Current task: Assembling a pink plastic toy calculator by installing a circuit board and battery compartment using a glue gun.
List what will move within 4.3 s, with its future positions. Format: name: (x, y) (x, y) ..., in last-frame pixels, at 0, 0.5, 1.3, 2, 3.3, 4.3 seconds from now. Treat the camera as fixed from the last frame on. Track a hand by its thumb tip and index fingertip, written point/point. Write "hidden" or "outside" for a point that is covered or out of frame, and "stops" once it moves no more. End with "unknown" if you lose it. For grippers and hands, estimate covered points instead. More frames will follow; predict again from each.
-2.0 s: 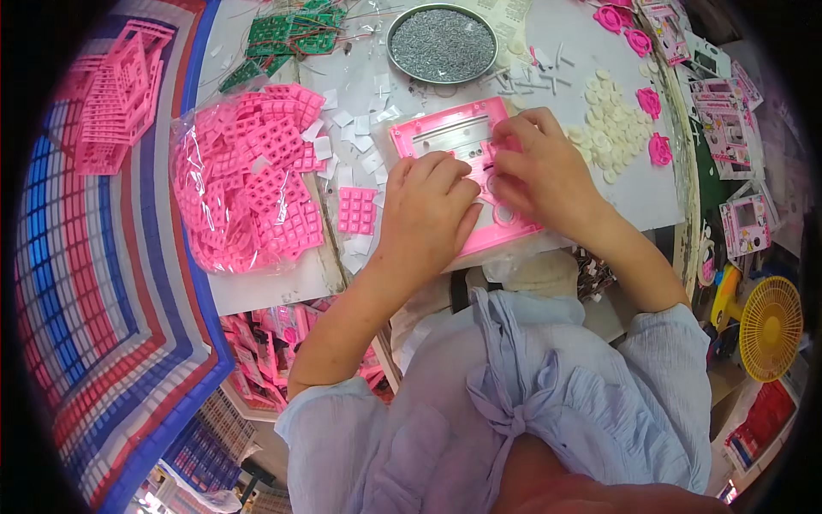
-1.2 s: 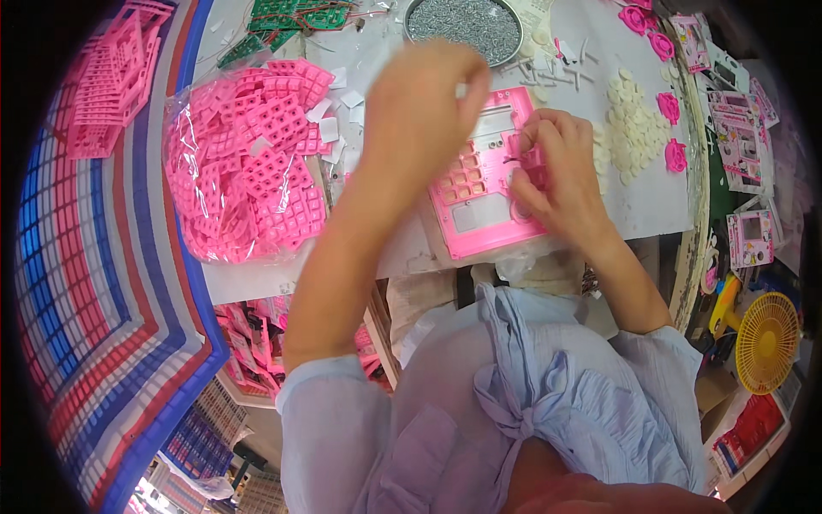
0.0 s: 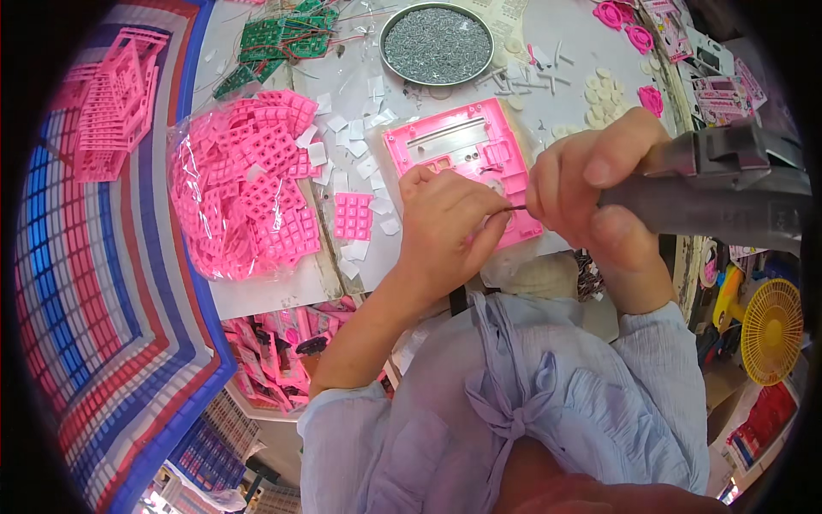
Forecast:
gray electric screwdriver: (704, 199) (635, 154) (654, 43) hidden outside outside
pink keypad button grid: (353, 216) (353, 216) (354, 203) (438, 211) hidden hidden
left hand: (501, 217)/(501, 209) (491, 222)/(489, 202) (355, 222)/(344, 209) (422, 266)/(417, 256) (271, 22)/(257, 19) (392, 257)/(389, 209)
right hand: (598, 229)/(581, 149) (520, 173)/(529, 140) (585, 68)/(553, 16) (448, 201)/(433, 184) (460, 272)/(430, 196) (396, 161)/(382, 159)

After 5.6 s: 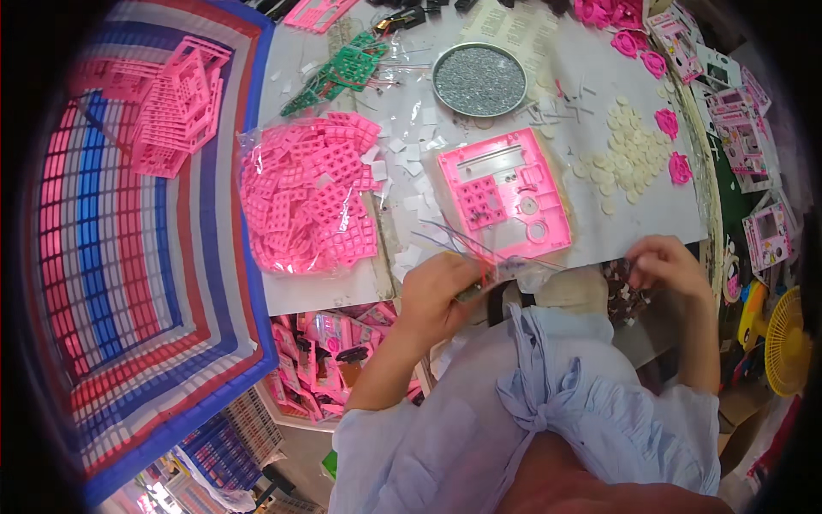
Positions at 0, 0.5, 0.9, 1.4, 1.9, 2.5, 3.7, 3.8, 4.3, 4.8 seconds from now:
gray electric screwdriver: (612, 16) (612, 16) (612, 16) hidden hidden hidden hidden hidden (688, 109) (693, 169)
brown-backed circuit board with wires: (473, 290) (550, 315) (512, 259) (511, 250) (494, 195) (490, 204) (483, 196) stops
left hand: (481, 287)/(486, 265) (526, 330)/(543, 310) (502, 285)/(516, 269) (504, 294)/(511, 273) (494, 323)/(489, 270) (473, 291)/(470, 256) (478, 86)/(473, 83) (480, 95)/(477, 95) (529, 196)/(527, 189) (530, 212)/(528, 199)
right hand: (638, 256)/(629, 255) (554, 353)/(499, 289) (517, 257)/(495, 240) (507, 231)/(497, 221) (478, 179)/(476, 168) (474, 187)/(473, 175) unknown

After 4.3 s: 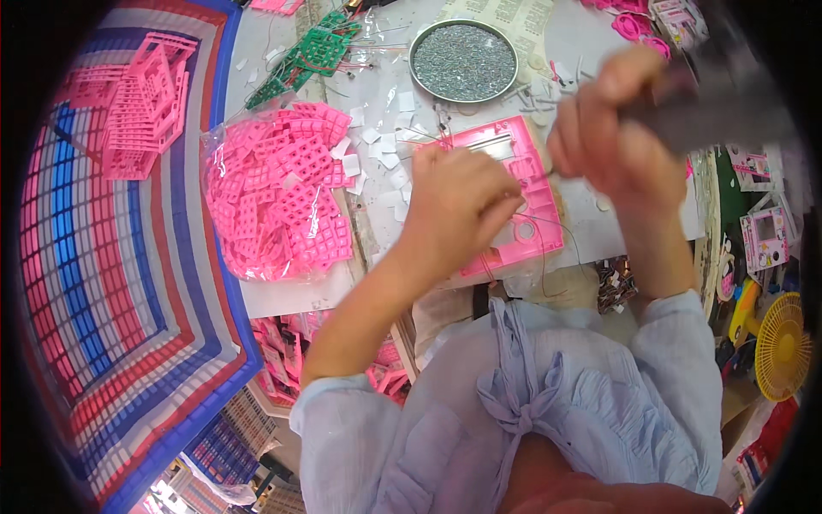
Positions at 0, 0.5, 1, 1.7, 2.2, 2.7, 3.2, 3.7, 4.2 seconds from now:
gray electric screwdriver: (706, 116) (706, 184) (685, 119) (584, 115) (647, 164) (657, 184) (606, 171) (612, 180) (604, 170)
left hand: (516, 197)/(514, 190) (517, 214)/(515, 201) (449, 50)/(435, 52) (471, 225)/(463, 221) (484, 227)/(473, 225) (484, 231)/(473, 233) (439, 227)/(426, 240) (468, 234)/(458, 233) (462, 227)/(444, 231)
right hand: (645, 151)/(612, 91) (620, 242)/(606, 167) (602, 140)/(587, 90) (474, 168)/(484, 149) (533, 244)/(511, 188) (537, 248)/(525, 195) (487, 225)/(491, 194) (482, 240)/(490, 210) (462, 243)/(461, 200)

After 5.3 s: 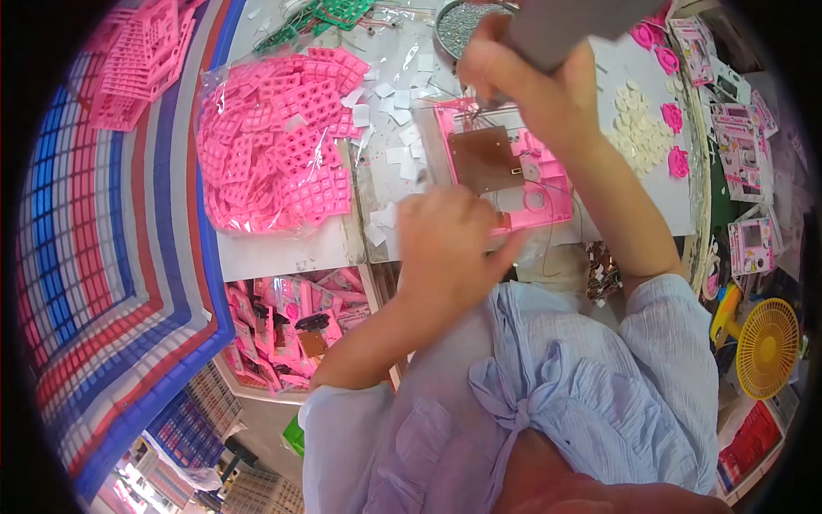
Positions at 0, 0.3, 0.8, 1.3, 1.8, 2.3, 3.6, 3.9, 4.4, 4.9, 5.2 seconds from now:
gray electric screwdriver: (572, 23) hidden hidden hidden (522, 30) stops
left hand: (495, 222)/(479, 215) (481, 220)/(477, 216) (471, 208)/(473, 200) (467, 213)/(467, 201) (469, 203)/(469, 191) (466, 208)/(464, 199) (474, 210)/(475, 204) (482, 211)/(482, 205) (483, 214)/(483, 206) (475, 205)/(475, 201) (479, 193)/(482, 190)
right hand: (467, 60)/(469, 7) (558, 111)/(558, 65) (488, 197)/(473, 184) (489, 203)/(486, 193) (492, 201)/(492, 190) (492, 196)/(491, 186) (504, 203)/(496, 188) (505, 209)/(497, 192) (508, 205)/(500, 193) (504, 214)/(503, 201) (495, 221)/(498, 208)

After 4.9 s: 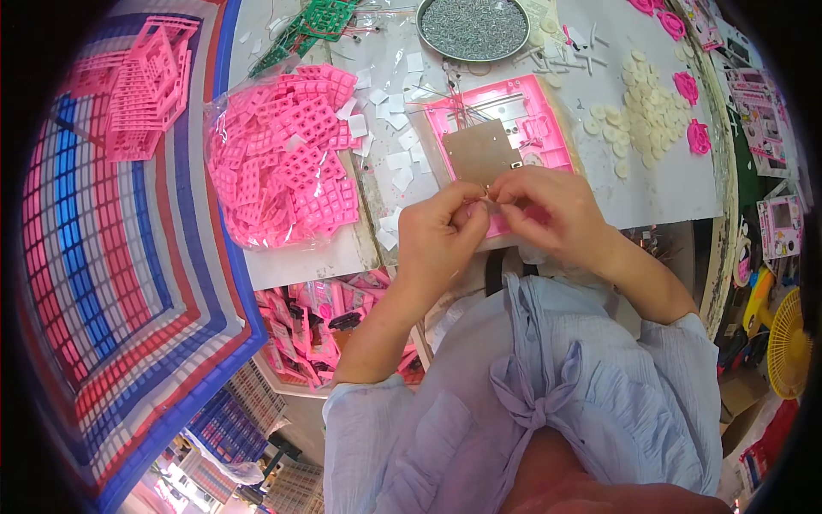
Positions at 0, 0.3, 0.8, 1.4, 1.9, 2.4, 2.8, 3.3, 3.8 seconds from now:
left hand: (479, 203)/(479, 198) (481, 190)/(486, 187) (483, 204)/(487, 188) (469, 199)/(454, 169) (417, 210)/(413, 219) (426, 157)/(433, 151) (479, 197)/(458, 138) (525, 212)/(545, 139) (546, 167)/(554, 137)
right hand: (508, 210)/(505, 197) (500, 219)/(498, 206) (523, 223)/(514, 208) (508, 234)/(495, 211) (512, 238)/(494, 204) (506, 242)/(478, 201) (519, 222)/(498, 200) (563, 218)/(547, 196) (554, 251)/(545, 236)

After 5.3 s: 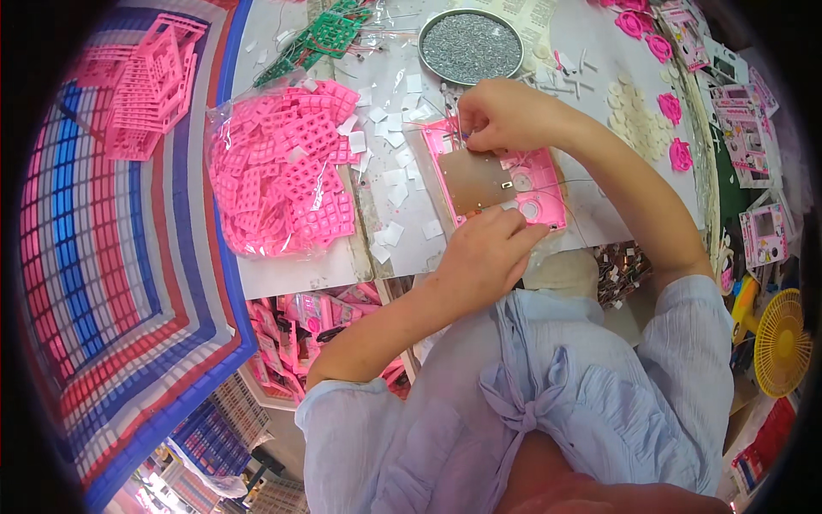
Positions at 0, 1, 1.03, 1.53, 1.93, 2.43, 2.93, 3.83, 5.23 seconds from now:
left hand: (522, 253)/(545, 231) (458, 118)/(449, 114) (458, 118)/(449, 114) (485, 134)/(481, 125) (473, 132)/(470, 131) (473, 123)/(467, 119) (466, 122)/(465, 113) (491, 152)/(486, 144) (492, 137)/(482, 131)
right hand: (477, 144)/(479, 138) (502, 136)/(500, 123) (494, 139)/(490, 125) (518, 144)/(503, 122) (507, 143)/(505, 135) (515, 172)/(500, 145) (506, 170)/(484, 142) (519, 175)/(528, 169) (510, 149)/(512, 141)

